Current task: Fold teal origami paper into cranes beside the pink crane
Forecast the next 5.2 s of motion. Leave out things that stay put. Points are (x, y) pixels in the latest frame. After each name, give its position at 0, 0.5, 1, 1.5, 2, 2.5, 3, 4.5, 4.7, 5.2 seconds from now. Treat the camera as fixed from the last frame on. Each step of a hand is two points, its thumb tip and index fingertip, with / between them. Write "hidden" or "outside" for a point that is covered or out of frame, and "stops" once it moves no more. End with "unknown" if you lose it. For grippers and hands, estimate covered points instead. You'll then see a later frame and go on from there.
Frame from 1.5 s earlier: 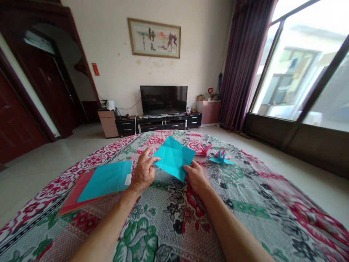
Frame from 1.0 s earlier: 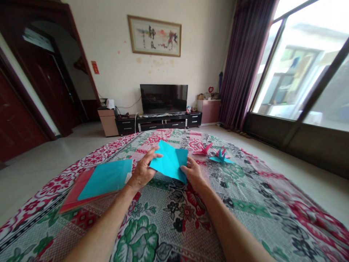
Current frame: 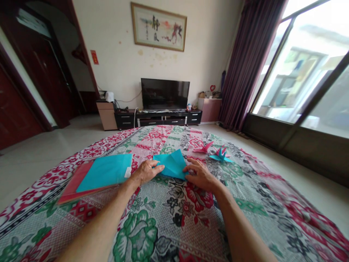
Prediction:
left hand: (163, 167)/(158, 173) (161, 163)/(157, 166) (159, 159)/(156, 160) (161, 157)/(160, 156) (162, 157)/(162, 157) (165, 156)/(165, 156) (166, 156)/(166, 157) (166, 164)/(168, 162) (166, 166)/(169, 162) (167, 169)/(168, 162)
right hand: (188, 177)/(184, 172) (182, 180)/(180, 175) (173, 181)/(171, 184) (172, 185)/(168, 187) (171, 191)/(164, 191) (171, 192)/(165, 191) (171, 192)/(165, 190) (173, 190)/(166, 190) stops

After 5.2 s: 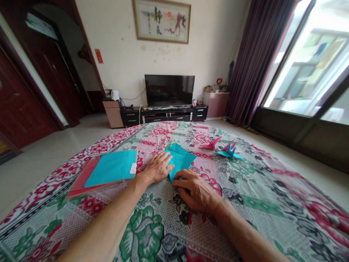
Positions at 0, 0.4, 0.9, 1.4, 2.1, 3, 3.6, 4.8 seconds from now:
right hand: (181, 189)/(172, 188) (181, 189)/(172, 188) (181, 189)/(173, 190) (183, 184)/(174, 183) (183, 188)/(171, 184) (183, 187)/(173, 186) (183, 188)/(170, 181) (182, 191)/(171, 187)

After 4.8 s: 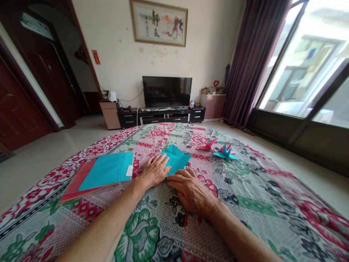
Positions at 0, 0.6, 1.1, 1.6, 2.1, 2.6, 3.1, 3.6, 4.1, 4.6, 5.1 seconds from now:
right hand: (178, 192)/(167, 189) (178, 192)/(167, 188) (180, 189)/(167, 182) (180, 187)/(167, 180) (178, 190)/(167, 186) stops

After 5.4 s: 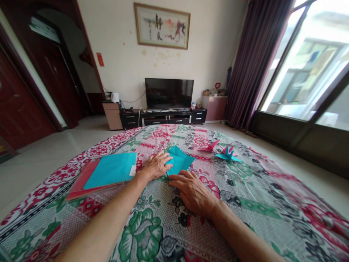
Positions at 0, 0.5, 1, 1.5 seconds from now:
right hand: (181, 192)/(168, 186) (173, 183)/(166, 182) stops

